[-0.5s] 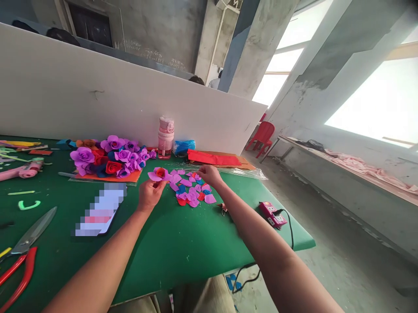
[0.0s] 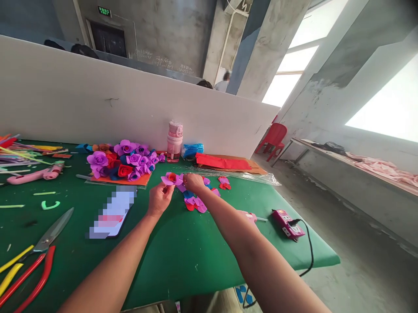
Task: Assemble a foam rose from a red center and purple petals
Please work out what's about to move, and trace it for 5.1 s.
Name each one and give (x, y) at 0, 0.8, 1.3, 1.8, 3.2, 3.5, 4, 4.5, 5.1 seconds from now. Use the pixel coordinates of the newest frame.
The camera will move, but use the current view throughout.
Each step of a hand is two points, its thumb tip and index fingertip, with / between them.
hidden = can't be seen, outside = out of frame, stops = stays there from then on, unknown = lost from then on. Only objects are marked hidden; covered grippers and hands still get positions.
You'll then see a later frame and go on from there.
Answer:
purple foam rose with red center: (172, 179) (179, 183) (186, 183) (201, 202) stops
purple foam petal: hidden (192, 193) (192, 208) (195, 223) (193, 228) stops
pink hot glue gun: (248, 217) (248, 217) (248, 217) (273, 233) (203, 240) (203, 238) stops
left hand: (174, 184)/(174, 188) (186, 193)/(189, 187) (194, 202)/(190, 203) (200, 216)/(197, 219) (194, 221)/(193, 222) stops
right hand: (186, 182)/(183, 182) (192, 195)/(195, 197) (189, 207)/(191, 211) (251, 217)/(251, 225) (219, 238)/(214, 233) (219, 239)/(216, 237) (218, 238)/(215, 235) (218, 237)/(215, 233) (220, 236)/(223, 241)

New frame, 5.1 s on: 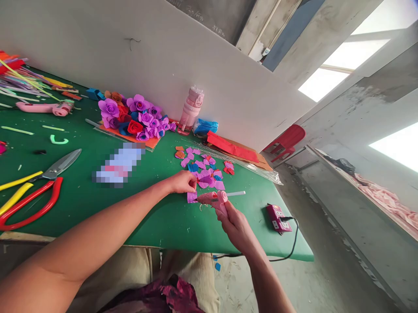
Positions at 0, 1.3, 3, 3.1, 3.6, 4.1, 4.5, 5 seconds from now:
right hand: (217, 209)/(218, 215) (217, 210)/(215, 214) (220, 210)/(220, 218) (222, 210)/(222, 218) (217, 210)/(217, 217) (221, 210)/(222, 217) (221, 210)/(222, 218) (224, 209)/(224, 220)

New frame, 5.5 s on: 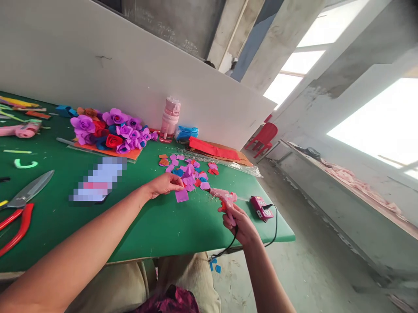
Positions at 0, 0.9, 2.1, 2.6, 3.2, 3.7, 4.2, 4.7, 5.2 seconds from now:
purple foam rose with red center: (189, 179) (195, 169) (178, 166) (181, 164) (184, 167) (184, 163) (181, 169) (184, 163) (185, 166)
purple foam petal: (182, 196) (180, 184) (195, 165) (202, 162) (198, 163) (196, 165) (192, 165) (192, 163) (196, 163)
left hand: (186, 191)/(182, 190) (183, 178)/(179, 179) (176, 160)/(174, 161) (178, 169)/(175, 169) (178, 171)/(175, 172) (183, 171)/(177, 172) (181, 173)/(179, 170) (184, 173)/(178, 172) (185, 174)/(181, 170)
right hand: (227, 203)/(224, 206) (196, 165)/(190, 173) (200, 165)/(195, 168) (207, 165)/(201, 166) (203, 165)/(197, 166) (201, 165)/(196, 167) (196, 166)/(190, 168) (193, 167)/(188, 169) (201, 165)/(195, 166)

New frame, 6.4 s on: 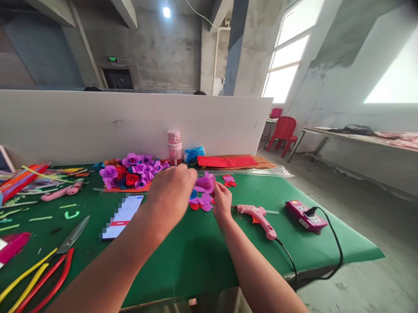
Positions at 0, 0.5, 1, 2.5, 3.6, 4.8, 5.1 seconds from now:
purple foam rose with red center: (205, 183) (211, 181) (218, 178) (186, 182) stops
purple foam petal: hidden hidden hidden (208, 177) (212, 175) (197, 180) (198, 181)

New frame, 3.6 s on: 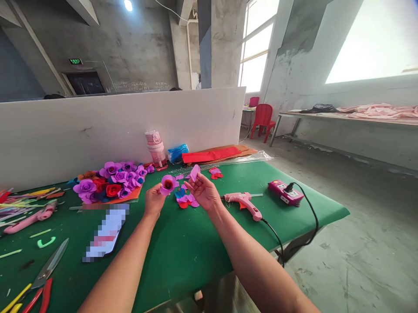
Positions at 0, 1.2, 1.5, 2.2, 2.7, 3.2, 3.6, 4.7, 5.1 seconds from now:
purple foam rose with red center: (168, 184) (167, 182) (169, 183) (172, 184) (176, 187) (180, 189) (181, 188) (179, 185) (179, 183)
purple foam petal: (195, 172) (180, 180) (181, 180) (183, 181) (181, 180) (184, 182) (184, 182) stops
left hand: (173, 188)/(170, 189) (181, 192)/(177, 191) (182, 192)/(179, 191) (183, 193)/(179, 191) (182, 193)/(181, 194) (181, 195)/(182, 194) (181, 195)/(181, 195) stops
right hand: (196, 174)/(197, 176) (184, 182)/(179, 184) (185, 181)/(180, 184) (185, 181)/(180, 186) (184, 179)/(182, 191) (186, 180)/(189, 194) (185, 180)/(190, 193) (191, 176)/(186, 190) (188, 180)/(185, 189)

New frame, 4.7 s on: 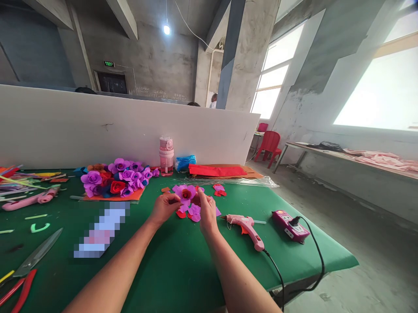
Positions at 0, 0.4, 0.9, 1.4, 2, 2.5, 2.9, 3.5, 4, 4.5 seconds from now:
left hand: (184, 204)/(181, 206) (186, 202)/(182, 205) (188, 202)/(183, 205) (188, 202)/(182, 204) (188, 201)/(183, 204) (189, 203)/(183, 204) (192, 202)/(184, 204) (195, 204)/(190, 201) (186, 194)/(184, 194) (184, 195)/(183, 195)
right hand: (199, 188)/(191, 201) (196, 191)/(191, 200) (195, 191)/(190, 197) (195, 191)/(191, 200) (194, 199)/(189, 195) (190, 194)/(189, 192) (193, 193)/(191, 193) (188, 195)/(190, 191) (189, 195)/(190, 192) (188, 195)/(187, 193)

